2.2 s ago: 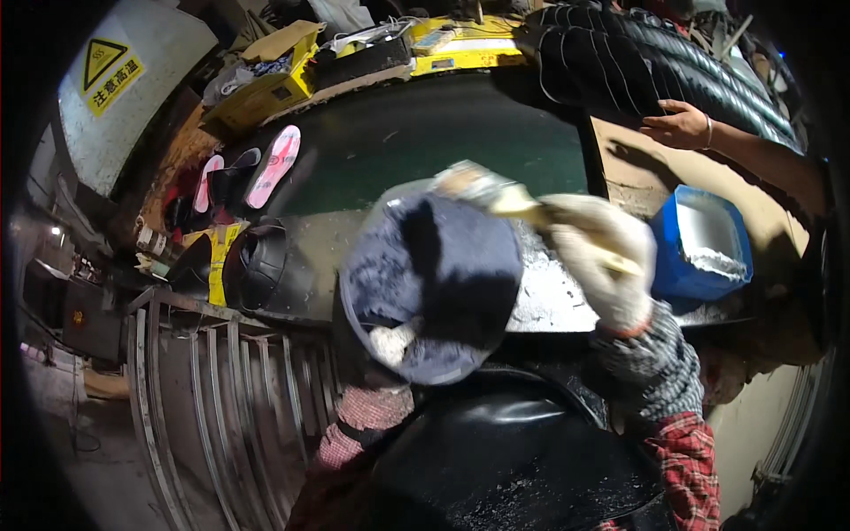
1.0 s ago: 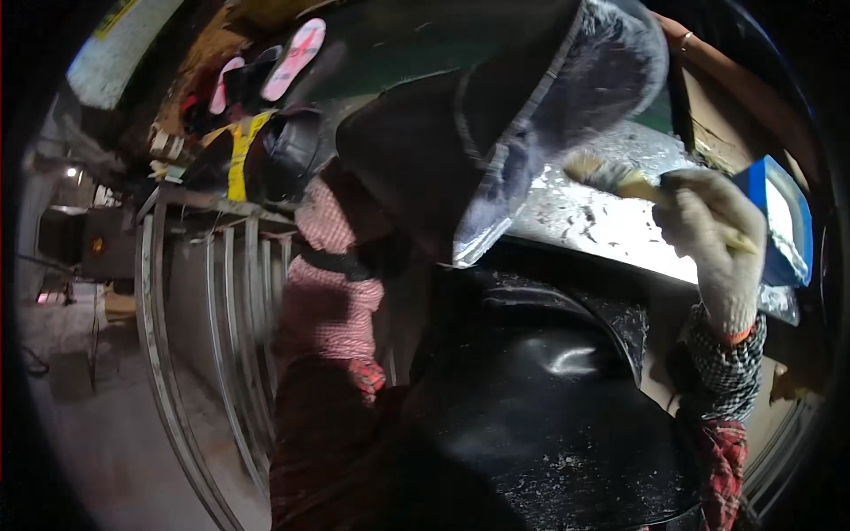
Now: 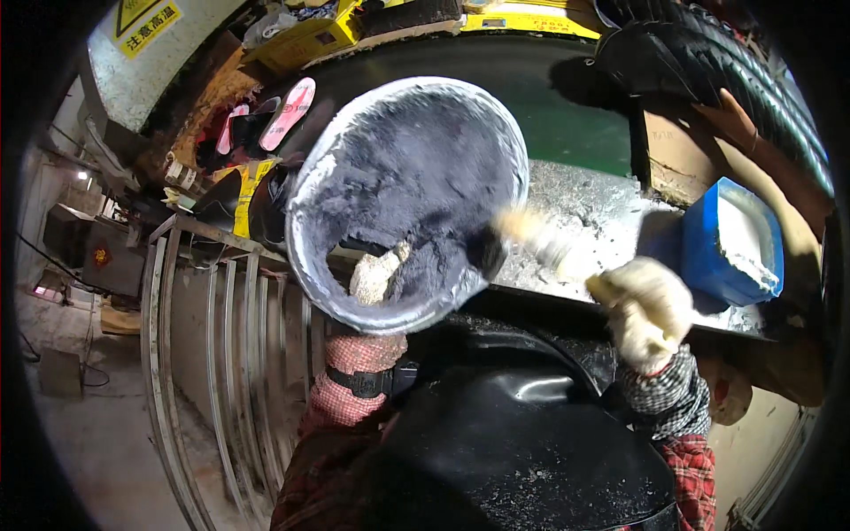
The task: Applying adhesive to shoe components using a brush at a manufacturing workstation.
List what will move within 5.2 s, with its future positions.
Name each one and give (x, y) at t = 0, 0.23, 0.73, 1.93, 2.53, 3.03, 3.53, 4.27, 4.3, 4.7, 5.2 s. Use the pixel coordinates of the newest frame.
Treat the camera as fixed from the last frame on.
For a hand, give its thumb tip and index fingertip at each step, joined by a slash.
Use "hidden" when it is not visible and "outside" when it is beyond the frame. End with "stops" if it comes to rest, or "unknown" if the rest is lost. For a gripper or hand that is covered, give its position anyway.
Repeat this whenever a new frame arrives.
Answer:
wooden-handled glue brush: (568, 258) (538, 261) (588, 230) (455, 256) (773, 253) (722, 259) (464, 306) (473, 295) (466, 305) (456, 239) (512, 233)
black fur-lined boot upper: (408, 203) (416, 189) (355, 113) (299, 103) stops
olive shoe form with pink sole: hidden hidden hidden hidden (427, 214) (416, 269) (441, 282) (437, 273) (436, 272) (415, 280) (331, 93)
left hand: (403, 259)/(408, 223) (393, 215)/(382, 179) (341, 136)/(357, 130) (356, 429)/(366, 417) (364, 261)/(401, 248) (378, 300)/(415, 300) (411, 317)/(434, 308) (401, 301)/(428, 283) (402, 302)/(430, 283) (372, 304)/(402, 288) (259, 175)/(264, 170)
right hand: (617, 273)/(612, 259) (570, 275)/(564, 258) (631, 245)/(627, 237) (474, 253)/(484, 237) (792, 260)/(789, 255) (764, 281)/(755, 265) (500, 262)/(498, 270) (500, 326)/(495, 303) (500, 331)/(490, 308) (499, 265)/(482, 243) (549, 268)/(536, 242)

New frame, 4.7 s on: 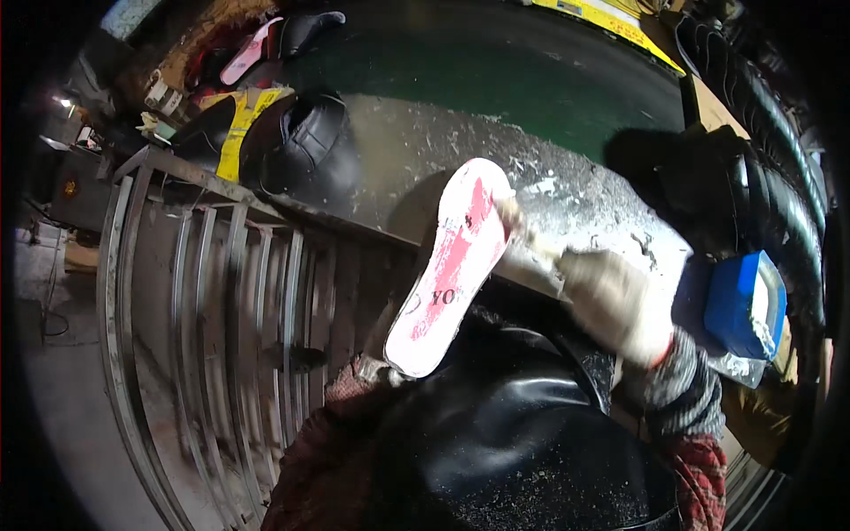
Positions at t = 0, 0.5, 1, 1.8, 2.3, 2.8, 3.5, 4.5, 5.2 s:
wooden-handled glue brush: (541, 246) (601, 256) (780, 315) (671, 246) (664, 192) (581, 337) (643, 307) (699, 315) (650, 240)
black fur-lined boot upper: (305, 149) (305, 149) (351, 99) (497, 204) (566, 206) (596, 215) (574, 191) (676, 278) (359, 31)
olive shoe form with pink sole: (449, 268) (308, 26) stops
left hand: (394, 290)/(436, 278) (275, 102)/(279, 97) (314, 159)/(313, 110) (476, 252)/(484, 219) (550, 247)/(555, 209) (549, 250)/(537, 183) (516, 229)/(499, 163) (623, 279)/(620, 216) (437, 156)/(451, 138)
right hand: (582, 288)/(574, 262) (628, 302)/(630, 277) (789, 324)/(785, 326) (698, 273)/(686, 259) (670, 256)/(679, 218) (629, 380)/(621, 335) (677, 305)/(666, 299) (705, 341)/(729, 296) (680, 268)/(673, 251)

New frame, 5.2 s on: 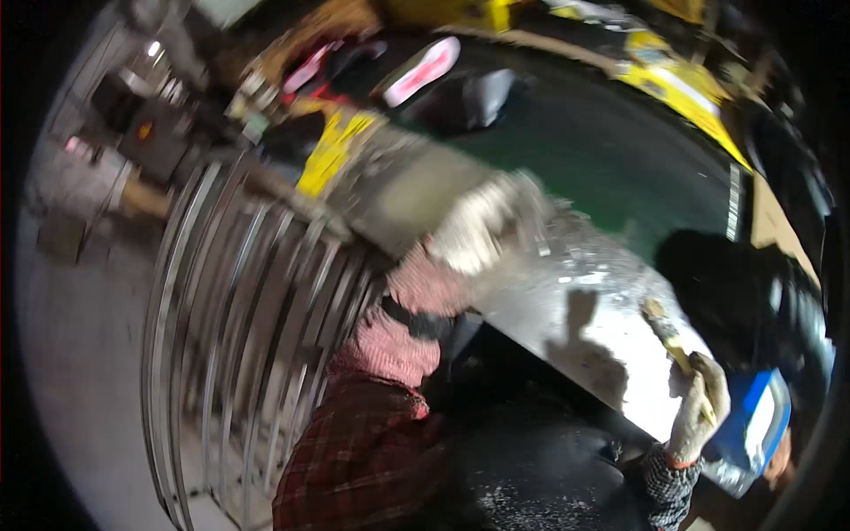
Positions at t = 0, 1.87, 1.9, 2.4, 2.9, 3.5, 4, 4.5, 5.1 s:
wooden-handled glue brush: (673, 345) (761, 451) (757, 446) (585, 382) (546, 423) (639, 312) hidden (757, 476) (744, 479)
olive shoe form with pink sole: hidden (463, 295) (465, 298) (507, 341) (519, 319) (503, 331) (480, 88) stops
left hand: (501, 237)/(517, 219) (463, 354)/(488, 368) (457, 361)/(480, 373) (479, 361)/(501, 359) (497, 355)/(519, 348) (468, 325)/(504, 339) (410, 210)/(426, 206) (483, 244)/(477, 230) (496, 263)/(495, 258)
right hand: (693, 376)/(692, 358) (764, 469)/(768, 458) (760, 466)/(763, 454) (642, 355)/(635, 348) (578, 442)/(568, 419) (642, 357)/(645, 335) unknown

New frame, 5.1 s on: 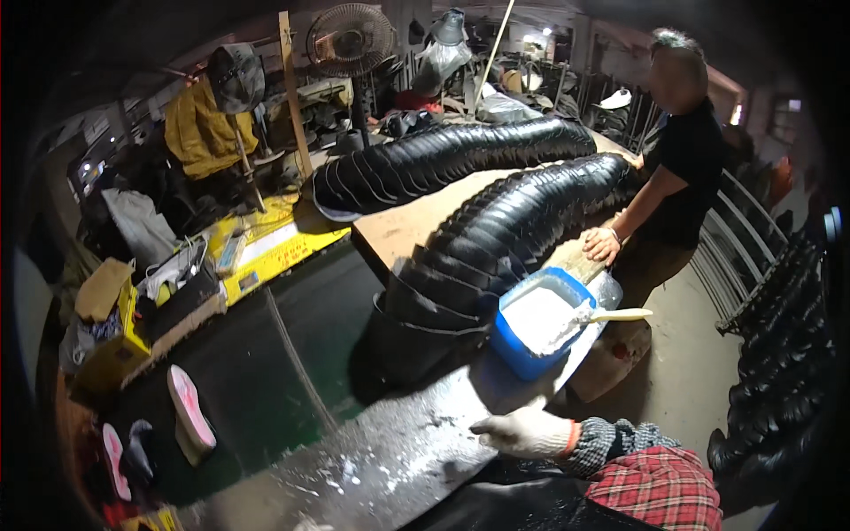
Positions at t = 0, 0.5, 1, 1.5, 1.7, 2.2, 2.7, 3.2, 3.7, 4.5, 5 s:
wheeled metal rack: outside outside hidden hidden hidden hidden hidden (786, 450) (780, 369) (770, 303) (770, 279)
right hand: (490, 439)/(479, 424) outside/(214, 510) unknown

